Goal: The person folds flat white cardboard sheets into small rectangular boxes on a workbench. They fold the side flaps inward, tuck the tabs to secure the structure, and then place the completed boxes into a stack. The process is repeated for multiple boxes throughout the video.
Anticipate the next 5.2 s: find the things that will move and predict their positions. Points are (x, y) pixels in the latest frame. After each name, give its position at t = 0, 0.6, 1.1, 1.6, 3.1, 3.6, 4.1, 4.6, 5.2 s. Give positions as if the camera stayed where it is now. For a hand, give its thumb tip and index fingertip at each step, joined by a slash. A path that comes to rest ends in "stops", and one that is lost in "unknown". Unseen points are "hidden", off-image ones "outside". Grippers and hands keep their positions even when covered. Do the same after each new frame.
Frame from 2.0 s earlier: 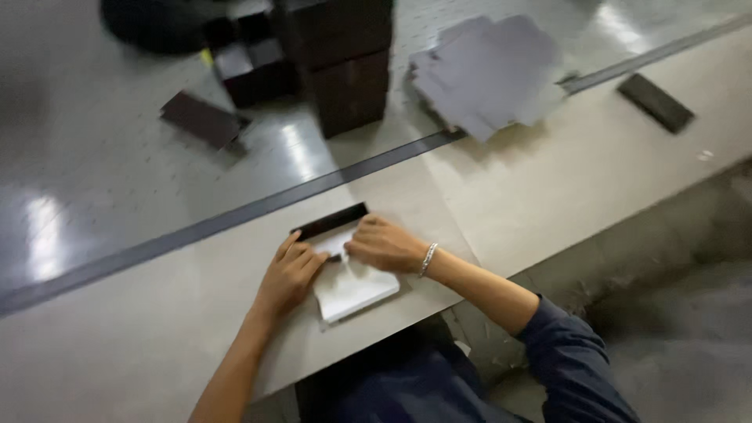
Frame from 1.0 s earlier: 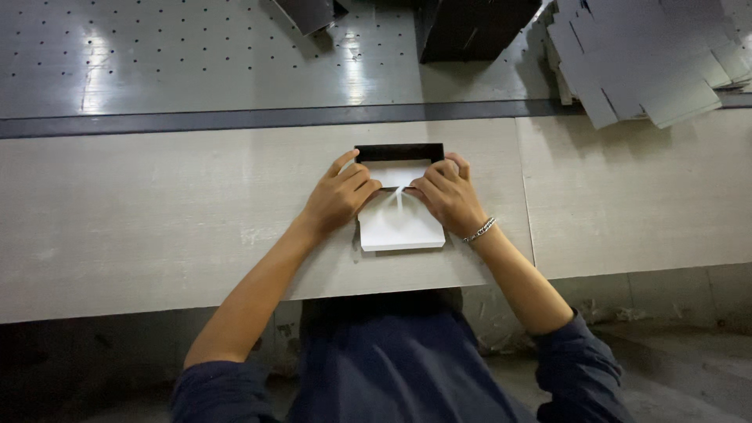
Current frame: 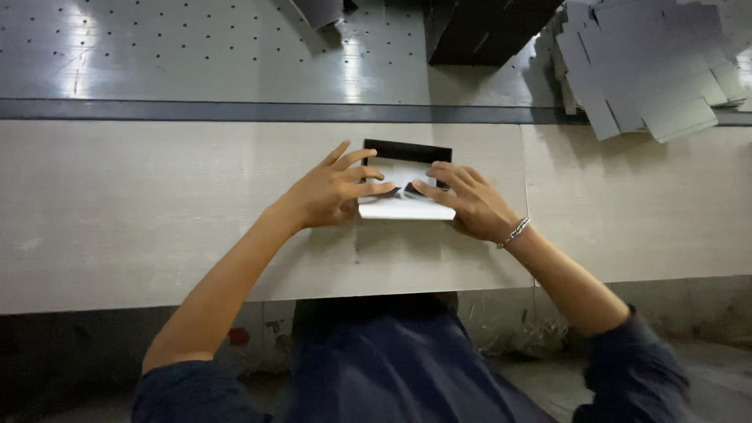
black cardboard box with white interior: (405, 181) (407, 168) (409, 171) (410, 185) (405, 183) (385, 177) (373, 174) (378, 175) (416, 154)
left hand: (349, 199)/(391, 189) (388, 187)/(379, 156) (382, 191)/(375, 176) (372, 209)/(381, 202) (372, 202)/(385, 195) (376, 200)/(382, 199) (382, 221)/(382, 190) (395, 216)/(385, 189) (389, 194)/(384, 173)
right hand: (445, 210)/(417, 185) (431, 163)/(440, 153) (411, 194)/(425, 187) (409, 207)/(403, 203) (429, 216)/(421, 193) (420, 227)/(400, 210) (412, 221)/(406, 205) (405, 228)/(404, 211) (420, 193)/(423, 178)

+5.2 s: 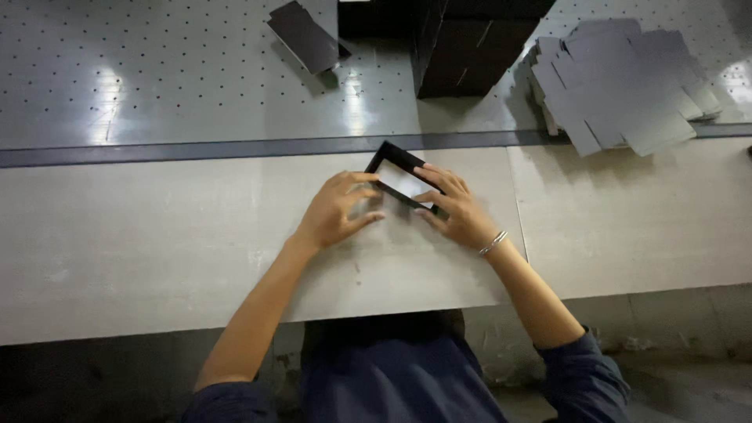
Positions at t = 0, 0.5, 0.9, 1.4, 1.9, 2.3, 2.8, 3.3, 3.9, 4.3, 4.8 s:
black cardboard box with white interior: (407, 179) (390, 178) (390, 178) (390, 178) (390, 190) (390, 183) (395, 185) (401, 181) (403, 186) (387, 190) (379, 163)
dark rectangular insert card: (304, 36) (302, 27) (317, 31) (453, 190) (414, 162) (402, 175) (393, 176) (406, 175) (400, 181) (395, 186) (380, 169)
left hand: (383, 216)/(379, 197) (336, 79)/(319, 47) (301, 22)/(301, 25) (411, 218)/(416, 212) (366, 218)/(356, 161) (363, 218)/(358, 162) (367, 218)/(363, 165) (389, 213)/(376, 201) (413, 187)/(427, 185) (363, 227)/(357, 211) (371, 183)/(376, 179)
right hand: (413, 213)/(415, 200) (424, 197)/(431, 163) (427, 188)/(434, 158) (476, 173)/(470, 186) (449, 153)/(448, 168) (437, 168)/(448, 185) (421, 173)/(434, 187) (411, 172)/(426, 166) (436, 160)/(433, 151) (423, 165)/(417, 160) (432, 166)/(423, 159)

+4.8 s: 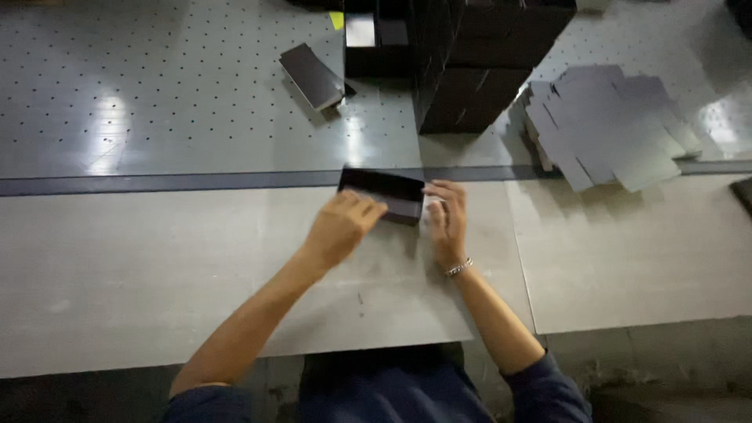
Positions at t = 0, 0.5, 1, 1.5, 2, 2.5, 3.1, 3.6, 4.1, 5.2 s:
black cardboard box with white interior: (382, 195) outside outside outside outside hidden hidden hidden hidden hidden
flat white and black cardboard box blank: (606, 127) (606, 127) (606, 127) (606, 127) (614, 129) (666, 167) (405, 224) (392, 236) stops
left hand: (375, 214)/(380, 211) outside (368, 17)/outside (411, 117)/(409, 81) (396, 260)/(399, 225) (464, 266)/(475, 237) (396, 281)/(421, 280) (356, 272)/(373, 255) (381, 249)/(390, 230) (380, 254)/(378, 243)
right hand: (434, 200)/(425, 193) (456, 182)/(443, 187) (439, 183)/(436, 187) (463, 176)/(459, 178) (560, 143)/(561, 149) (751, 229)/(743, 256) (495, 246)/(521, 219) (438, 267)/(425, 259) (418, 238)/(416, 212) (430, 252)/(434, 244)

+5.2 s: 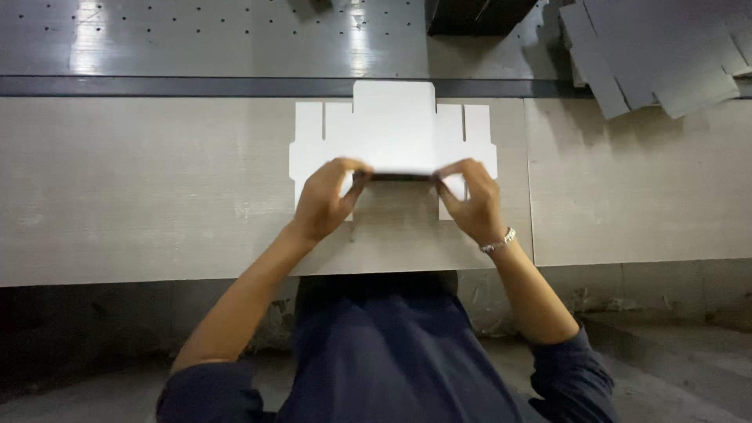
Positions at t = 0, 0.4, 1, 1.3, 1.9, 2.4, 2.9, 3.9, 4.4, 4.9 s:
flat white and black cardboard box blank: (394, 159) (395, 161) (388, 154) (389, 153) (389, 155) (392, 154) (395, 185) (383, 150) (385, 163) (380, 157)
left hand: (374, 181)/(372, 169) (360, 223)/(376, 216) (378, 220)/(390, 197) (394, 264)/(395, 194) (380, 203)/(384, 184) (400, 179)/(412, 150) (410, 226)/(424, 221) (361, 210)/(392, 186) (342, 209)/(367, 185) (369, 173)/(374, 151)
right hand: (431, 181)/(436, 172) (429, 234)/(423, 221) (424, 198)/(418, 164) (390, 201)/(386, 167) (411, 210)/(415, 178) (415, 160)/(412, 122) (466, 131)/(472, 107) (424, 224)/(441, 193) (447, 219)/(422, 186) (410, 158)/(423, 124)

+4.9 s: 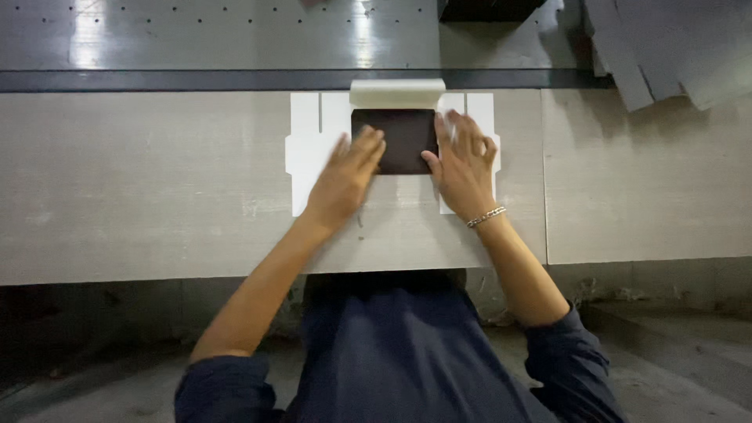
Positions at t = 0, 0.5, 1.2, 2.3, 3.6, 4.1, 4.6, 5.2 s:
flat white and black cardboard box blank: (392, 153) (395, 153) (394, 153) (392, 146) (383, 151) (389, 175) (401, 167) (399, 153)
left hand: (380, 168)/(385, 145) (406, 168)/(386, 114) (362, 211)/(374, 206) (398, 253)/(391, 178) (400, 179)/(399, 173) (371, 210)/(366, 224) (368, 281)/(393, 211) (365, 225)/(374, 209)
right hand: (422, 152)/(437, 116) (407, 161)/(442, 107) (438, 209)/(422, 191) (429, 192)/(427, 155) (392, 205)/(387, 157) (419, 206)/(435, 169) (435, 273)/(417, 213) (450, 205)/(456, 173)

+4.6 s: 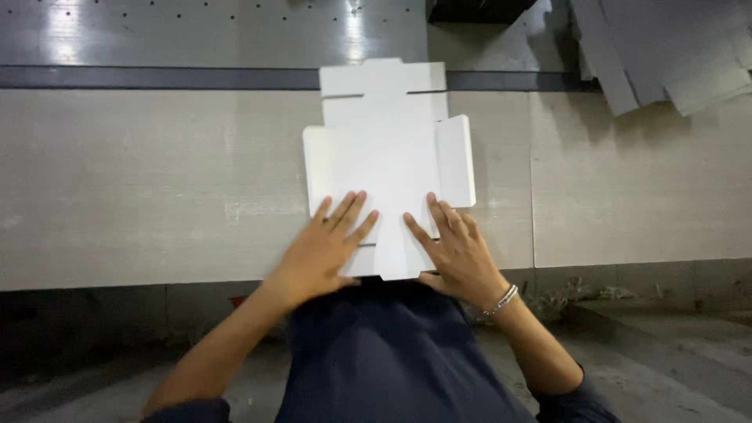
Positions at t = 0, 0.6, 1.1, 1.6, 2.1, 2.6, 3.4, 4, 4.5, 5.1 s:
flat white and black cardboard box blank: (388, 170) (385, 156) (367, 123) (364, 121) (362, 117) (363, 118) (359, 105) (358, 111) (394, 132) (423, 136)
left hand: (353, 286)/(379, 215) (351, 229)/(360, 213) (348, 177)/(296, 132) (394, 233)/(371, 166) (358, 163)/(345, 109) (348, 196)/(355, 188) (362, 191)/(362, 165) (364, 148)/(370, 126) (364, 191)/(365, 190) (357, 154)/(344, 145)
right hand: (422, 277)/(404, 217) (436, 209)/(442, 177) (403, 154)/(441, 106) (394, 162)/(388, 125) (394, 147)/(410, 99) (403, 202)/(395, 195) (368, 192)/(378, 150) (383, 157)/(393, 118) (396, 226)/(380, 203) (366, 151)/(380, 141)

